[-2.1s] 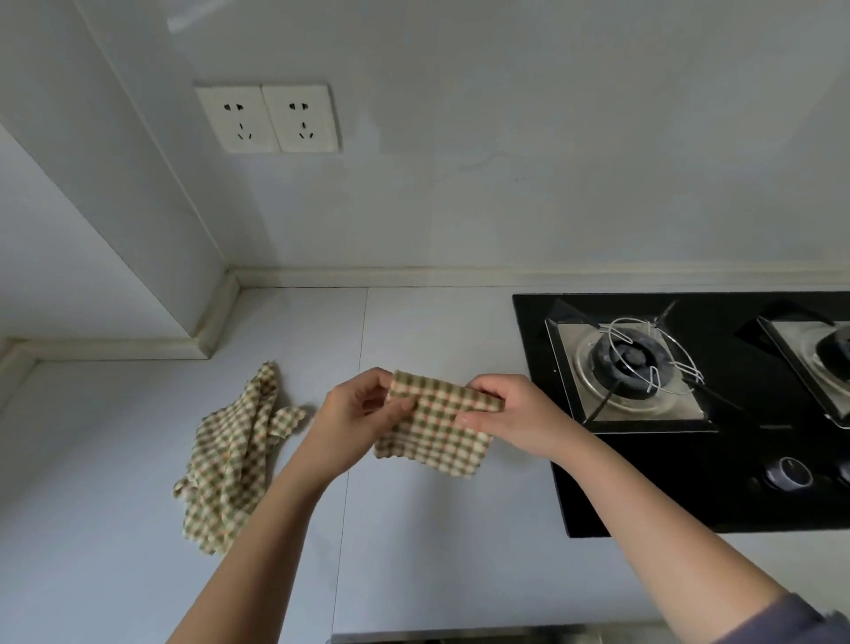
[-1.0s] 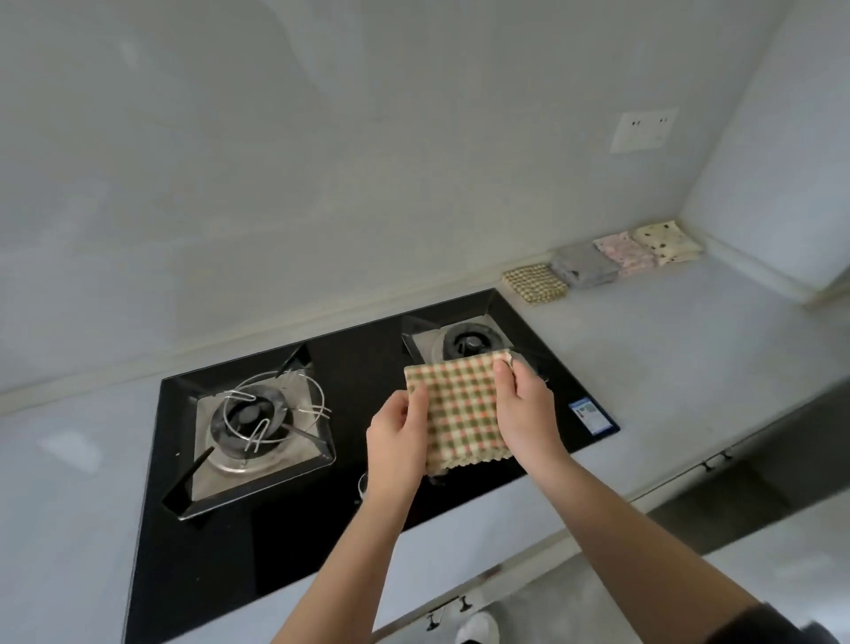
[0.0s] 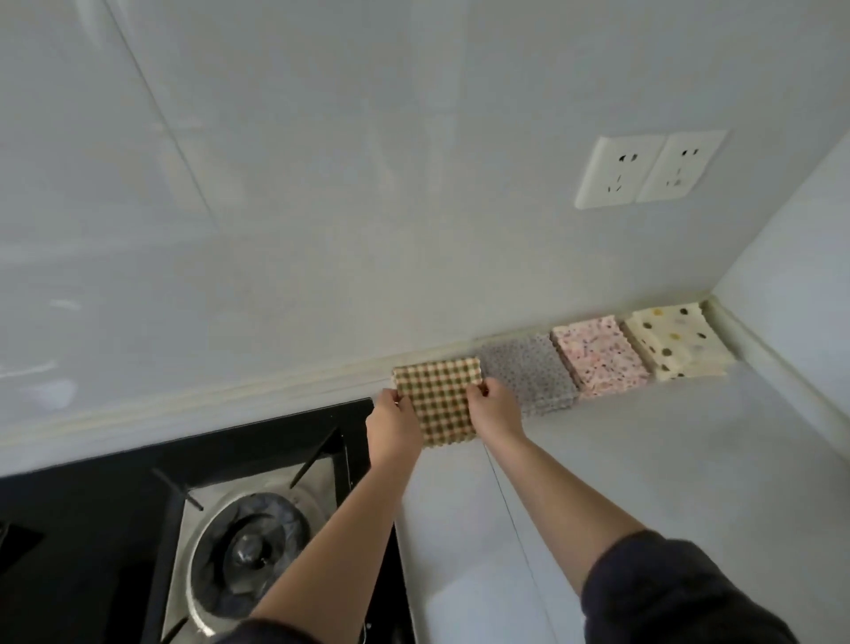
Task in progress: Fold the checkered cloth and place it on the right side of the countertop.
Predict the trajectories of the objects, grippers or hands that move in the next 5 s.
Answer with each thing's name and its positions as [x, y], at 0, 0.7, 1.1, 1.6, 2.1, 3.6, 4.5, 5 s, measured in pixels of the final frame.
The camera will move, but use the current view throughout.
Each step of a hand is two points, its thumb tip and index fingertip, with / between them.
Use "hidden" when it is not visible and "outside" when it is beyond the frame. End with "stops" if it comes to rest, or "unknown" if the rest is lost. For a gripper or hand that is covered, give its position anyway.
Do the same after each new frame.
left hand: [398, 395]/[404, 400] [414, 391]/[406, 357] [418, 413]/[407, 372] [331, 556]/[341, 523] outside outside outside outside
right hand: [472, 384]/[468, 395] [452, 411]/[448, 371] [448, 397]/[440, 362] [415, 542]/[408, 486] outside outside outside outside

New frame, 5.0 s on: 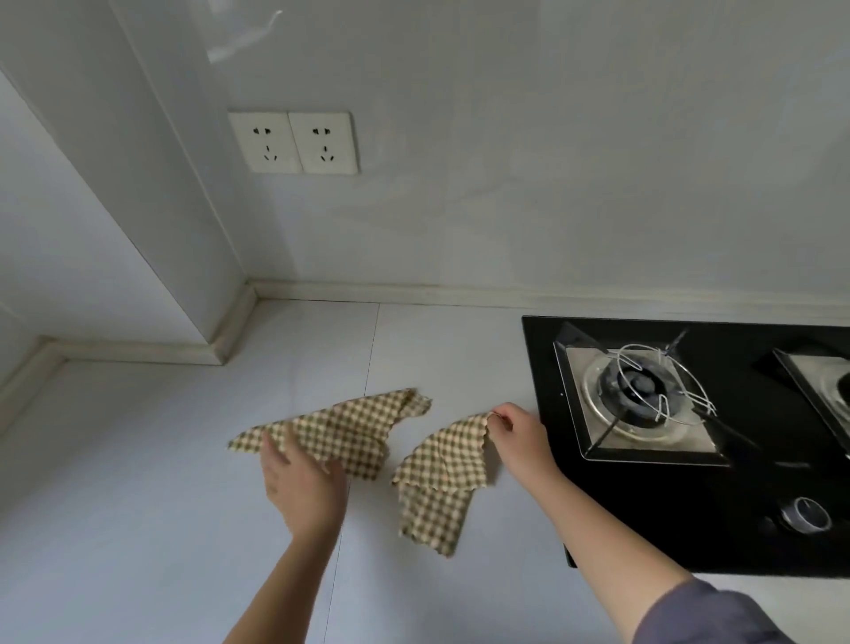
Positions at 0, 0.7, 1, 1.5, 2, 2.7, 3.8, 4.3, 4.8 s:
green and beige checkered cloth: [442, 475] [451, 473] [447, 467] [431, 442] [432, 406] [444, 435] [445, 437] [444, 469] [440, 459]
green and beige checkered cloth: [339, 430] [293, 411] stops
left hand: [323, 468]/[289, 430] [437, 469]/[438, 464] [460, 455]/[437, 436] [390, 401]/[394, 404] [354, 373]/[368, 378] [383, 419]/[386, 406] [376, 475]/[382, 480] [371, 446]/[368, 462] [367, 426]/[370, 435]
right hand: [493, 420]/[484, 423] [484, 411]/[480, 427] [476, 399]/[467, 412] [487, 395]/[479, 389] [505, 369]/[496, 373] [488, 425]/[477, 410] [508, 491]/[510, 495] [495, 446]/[497, 449] [499, 423]/[500, 429]

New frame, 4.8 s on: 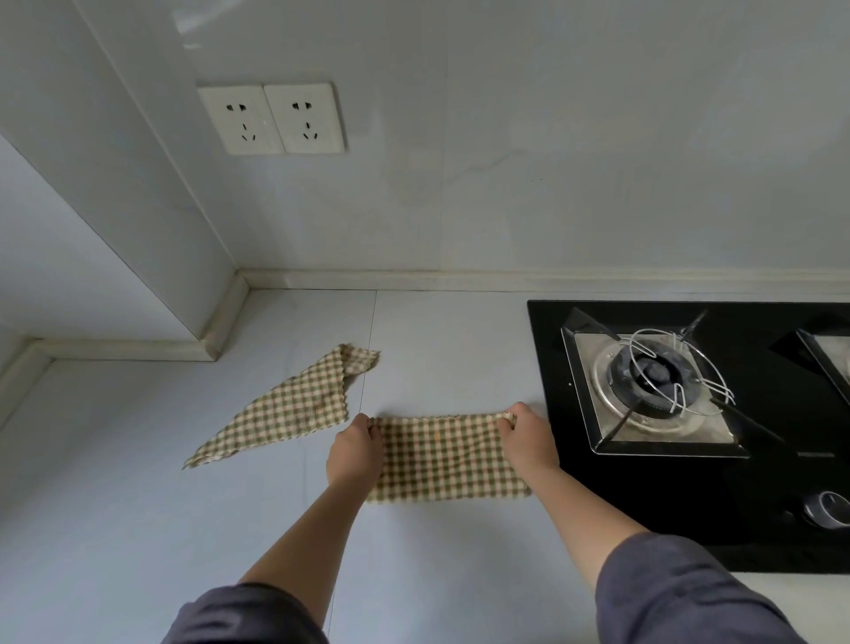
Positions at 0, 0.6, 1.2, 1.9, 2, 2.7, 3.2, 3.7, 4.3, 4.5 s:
green and beige checkered cloth: [442, 457] [442, 456] [439, 482] [447, 477] [448, 475] [460, 458] [462, 458] [471, 468] [538, 461] [643, 473]
left hand: [366, 424]/[369, 433] [428, 454]/[413, 429] [397, 475]/[393, 478] [371, 510]/[378, 467] [391, 504]/[400, 459] [422, 431]/[416, 446] [419, 433]/[417, 433] [465, 435]/[467, 417] [507, 456]/[506, 411] [625, 467]/[633, 452]
right hand: [504, 417]/[505, 423] [454, 468]/[471, 432] [488, 522]/[476, 450] [447, 509]/[440, 472] [448, 503]/[444, 470] [490, 462]/[481, 464] [493, 453]/[488, 471] [504, 462]/[501, 470] [555, 468]/[552, 459] [652, 478]/[647, 460]

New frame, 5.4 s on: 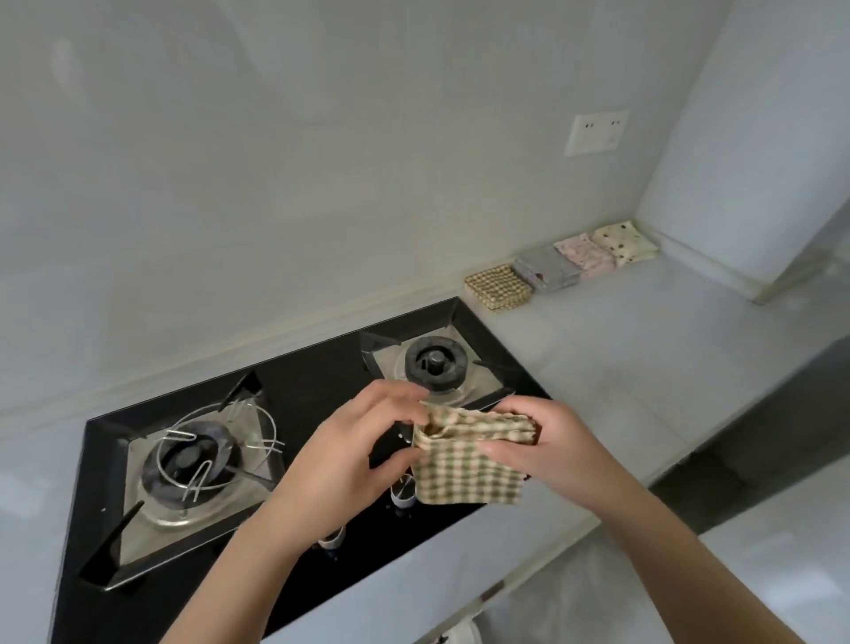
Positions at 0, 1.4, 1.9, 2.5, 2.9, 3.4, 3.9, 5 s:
green and beige checkered cloth: [469, 454] [524, 234] [502, 278] [501, 278] [494, 283] [498, 284] [498, 284] hidden
left hand: [427, 454]/[429, 422] [498, 253]/[504, 237] [482, 276]/[480, 271] [479, 277]/[472, 277] [474, 268]/[466, 272] [492, 291]/[479, 275] [496, 334]/[471, 311] outside
right hand: [477, 445]/[477, 434] [542, 237]/[536, 234] [535, 303]/[511, 287] [510, 261]/[499, 245] [503, 292]/[494, 290] [503, 296]/[498, 298] [521, 329]/[508, 306] outside

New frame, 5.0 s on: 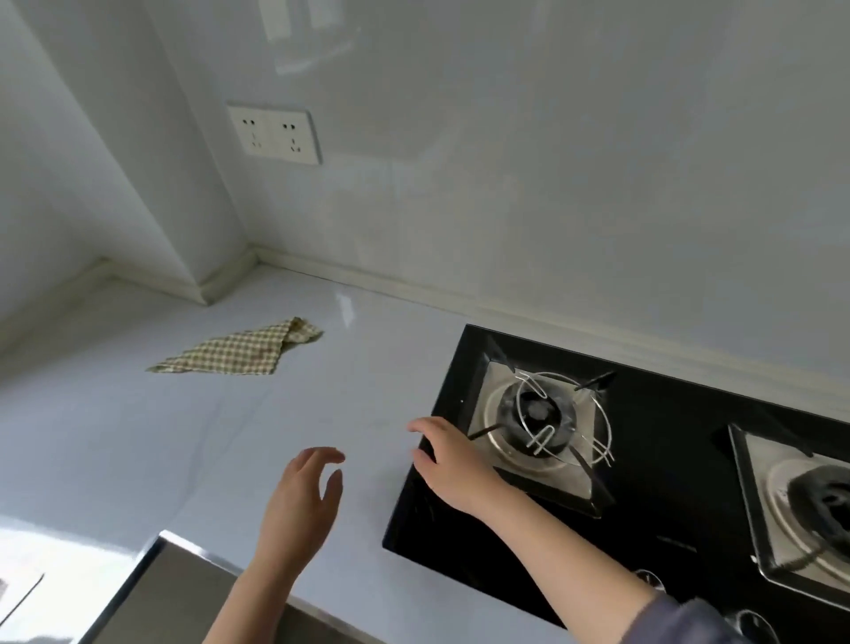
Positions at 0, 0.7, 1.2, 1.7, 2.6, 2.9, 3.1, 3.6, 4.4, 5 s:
green and beige checkered cloth: [242, 351] [212, 351] [204, 381] [189, 393] [265, 394] [273, 386] [274, 389] [268, 398] [287, 392] [292, 382]
left hand: [337, 470]/[344, 456] [256, 371]/[259, 373] [191, 355]/[202, 358] [190, 416]/[191, 419] [261, 457]/[264, 448] [266, 440]/[266, 446] [263, 450]/[264, 448] [240, 443]/[244, 441] [263, 373]/[261, 387] [305, 388]/[313, 369]
right hand: [415, 443]/[406, 420] [312, 423]/[315, 408] [283, 407]/[308, 369] [256, 406]/[264, 402] [336, 455]/[333, 446] [300, 477]/[324, 442] [340, 490]/[332, 460] [356, 477]/[356, 475] [379, 393]/[376, 405] [327, 405]/[352, 382]

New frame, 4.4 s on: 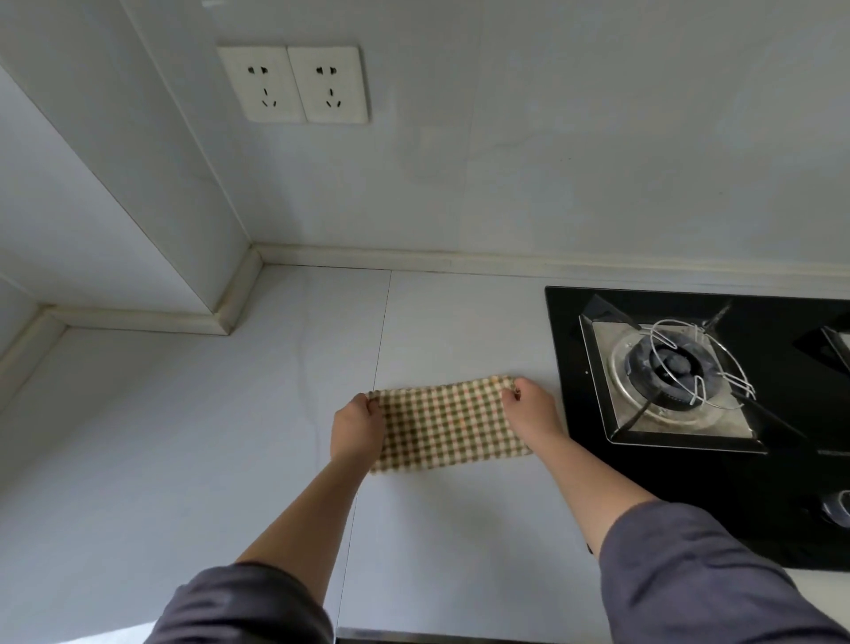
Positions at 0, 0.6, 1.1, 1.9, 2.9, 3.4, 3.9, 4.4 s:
green and beige checkered cloth: [444, 424] [443, 418] [442, 420] [461, 424] [469, 417] [468, 419] [477, 439] [469, 381]
left hand: [363, 404]/[371, 421] [426, 407]/[414, 382] [408, 418]/[403, 385] [403, 439]/[423, 451] [444, 394]/[428, 419] [436, 398]/[424, 390] [482, 406]/[488, 400] [469, 367]/[446, 368]
right hand: [508, 390]/[510, 403] [456, 419]/[466, 384] [461, 409]/[468, 368] [463, 467]/[451, 422] [500, 427]/[491, 429] [498, 425]/[497, 429] [503, 448]/[509, 451] [511, 401]/[496, 377]

